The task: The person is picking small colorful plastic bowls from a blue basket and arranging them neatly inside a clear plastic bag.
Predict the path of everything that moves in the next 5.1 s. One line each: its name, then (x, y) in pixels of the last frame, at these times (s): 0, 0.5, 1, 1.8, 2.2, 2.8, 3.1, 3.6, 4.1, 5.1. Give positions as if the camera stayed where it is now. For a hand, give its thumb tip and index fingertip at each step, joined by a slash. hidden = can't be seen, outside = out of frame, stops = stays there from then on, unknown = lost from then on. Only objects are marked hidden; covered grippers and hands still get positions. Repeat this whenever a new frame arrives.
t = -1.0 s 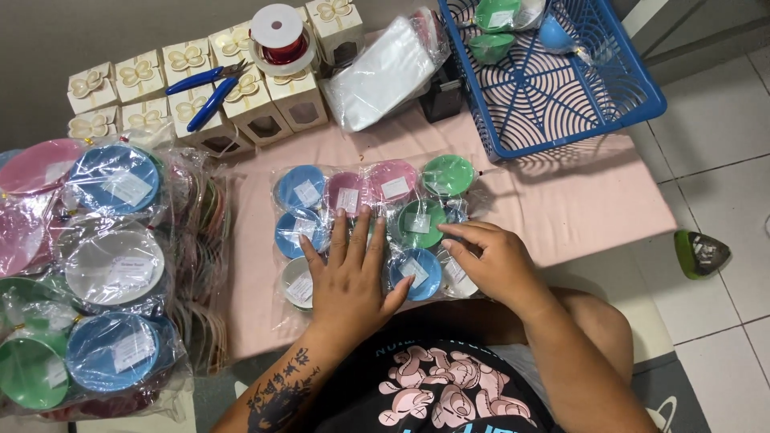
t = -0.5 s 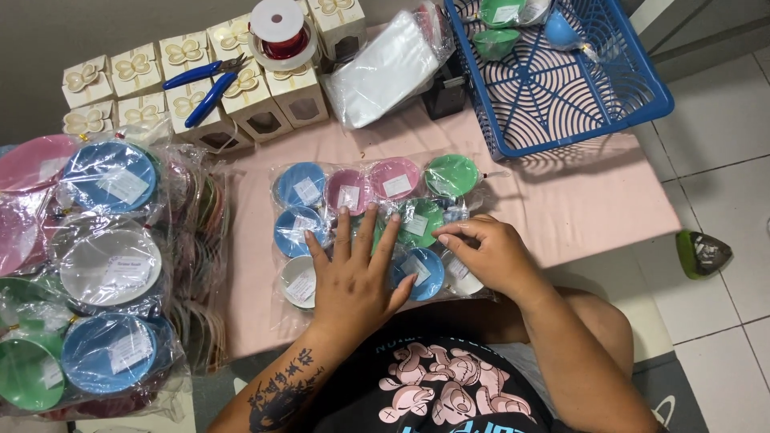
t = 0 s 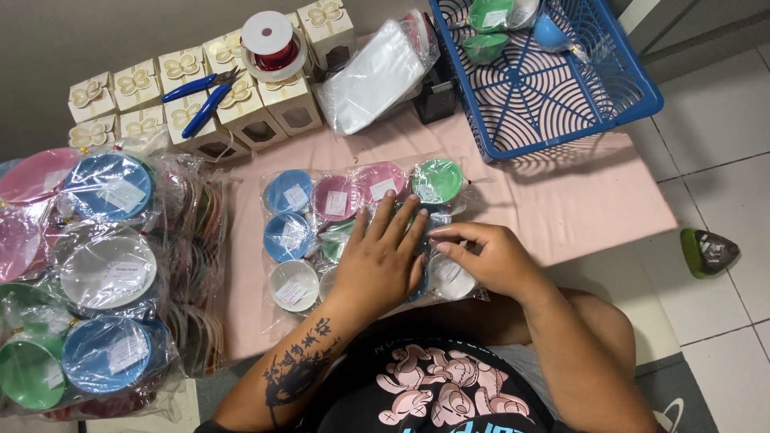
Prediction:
small white plastic bowl: (451, 275) (456, 270) (455, 271) (454, 240) (443, 234) (434, 232) (433, 228) (436, 230) (436, 231) hidden
small green plastic bowl: (437, 180) (437, 180) (437, 180) (447, 185) (442, 178) (442, 178) (442, 178) (442, 178) (436, 180) (418, 183)
left hand: (419, 255)/(424, 211) (434, 254)/(431, 214) (438, 238)/(457, 215) (434, 212)/(439, 213) (422, 228)/(429, 184) (412, 247)/(408, 199) (421, 244)/(413, 191) (436, 238)/(431, 187) (432, 241)/(430, 188) (428, 233)/(425, 186)
right hand: (441, 249)/(435, 236) (455, 226)/(456, 197) (475, 264)/(473, 250) (478, 229)/(470, 221) (462, 223)/(457, 213) (455, 217)/(449, 208) (452, 219)/(455, 213) (455, 220)/(488, 188) (447, 223)/(458, 170) (447, 197)/(455, 180)

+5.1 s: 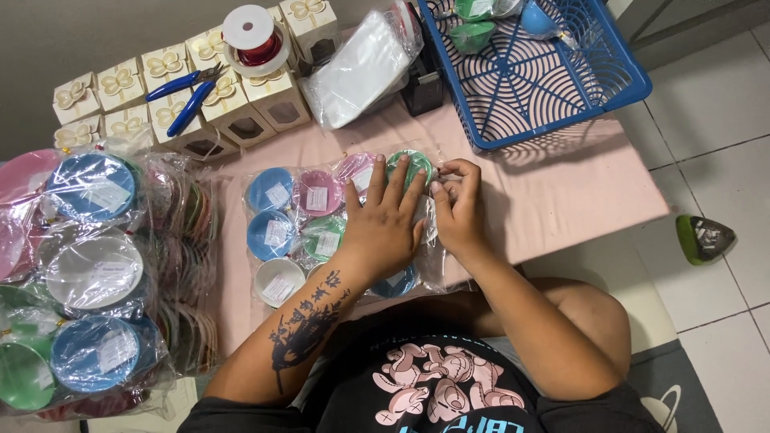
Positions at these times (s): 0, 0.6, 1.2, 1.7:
right hand: (440, 183)/(447, 165) (440, 210)/(438, 200) (430, 208)/(428, 199) (427, 211)/(423, 203)

